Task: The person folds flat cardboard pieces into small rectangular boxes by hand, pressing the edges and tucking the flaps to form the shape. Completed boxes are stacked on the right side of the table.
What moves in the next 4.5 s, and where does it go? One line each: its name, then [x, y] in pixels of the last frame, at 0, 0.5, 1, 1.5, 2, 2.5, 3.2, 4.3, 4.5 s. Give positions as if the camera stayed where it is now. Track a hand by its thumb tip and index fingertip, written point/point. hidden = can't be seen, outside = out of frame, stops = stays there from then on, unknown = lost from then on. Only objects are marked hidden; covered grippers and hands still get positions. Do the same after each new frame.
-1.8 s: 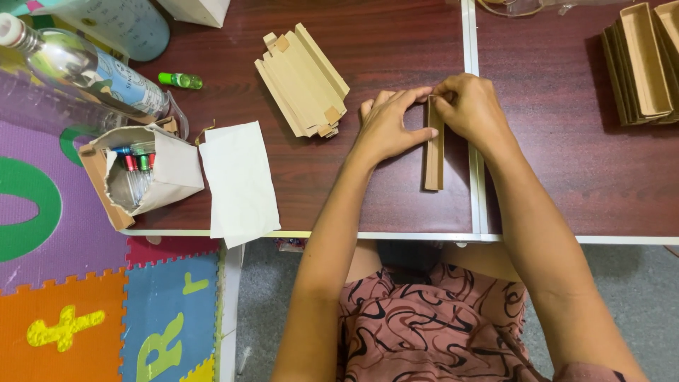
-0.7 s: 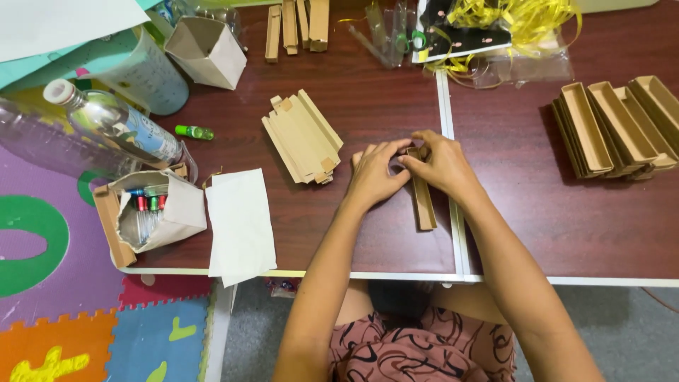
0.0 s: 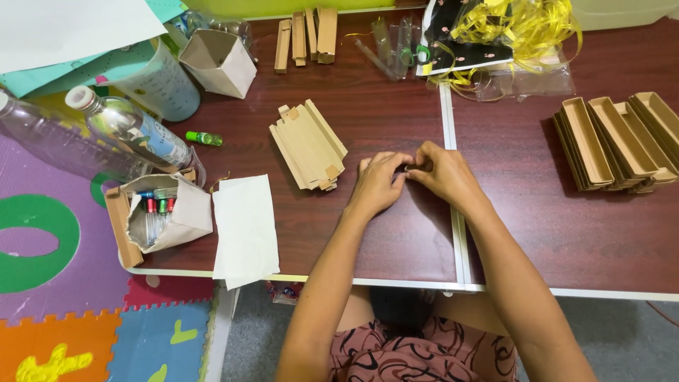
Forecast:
narrow folded cardboard box: [426, 178] [413, 165] [411, 166] [392, 162] [398, 152] [426, 149] [415, 164] [418, 144] [433, 154]
right hand: [412, 176]/[420, 165] [423, 173]/[426, 169] [421, 175]/[422, 172] [421, 177]/[422, 173] [428, 186]/[424, 183] [425, 174]/[424, 164] [421, 174]/[422, 170] [422, 181]/[418, 166] [423, 175]/[424, 167]

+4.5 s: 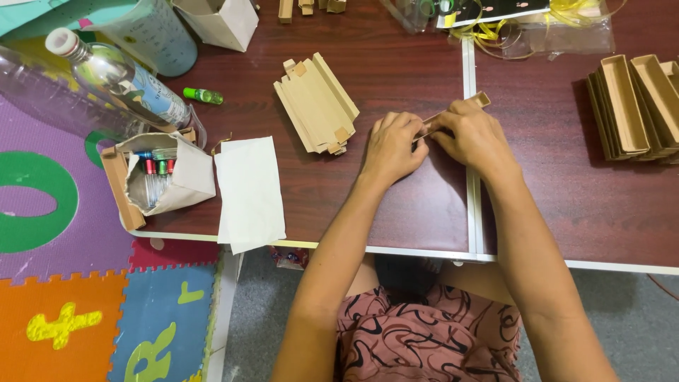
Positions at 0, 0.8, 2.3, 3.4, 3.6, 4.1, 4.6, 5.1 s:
narrow folded cardboard box: [450, 117] [429, 127] [450, 115] [429, 130] [401, 126] [416, 105] [445, 113] [430, 128]
right hand: [438, 139]/[440, 130] [448, 135]/[455, 132] [432, 135]/[435, 128] [447, 140]/[451, 133] [438, 145]/[442, 138] [434, 147]/[436, 142] [438, 133]/[439, 127] [441, 137]/[446, 132]

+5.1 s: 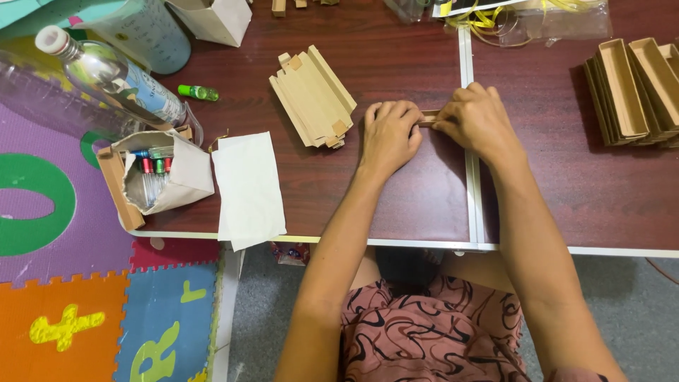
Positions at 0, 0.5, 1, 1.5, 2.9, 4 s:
narrow folded cardboard box: [428, 118] [412, 118] [430, 94] [665, 52] [673, 79] [673, 79]
flat creased cardboard blank: [313, 97] [313, 97] [313, 97] [313, 97] [313, 97] [443, 108]
left hand: [415, 130]/[419, 124] [416, 131]/[420, 125] [415, 127]/[419, 88] [418, 125]/[422, 98] [408, 120]/[412, 107] [379, 109]/[389, 82]
right hand: [439, 128]/[444, 122] [440, 135]/[447, 129] [462, 124]/[464, 120] outside/[678, 97] [346, 104]/[364, 94] [480, 91]/[476, 86]

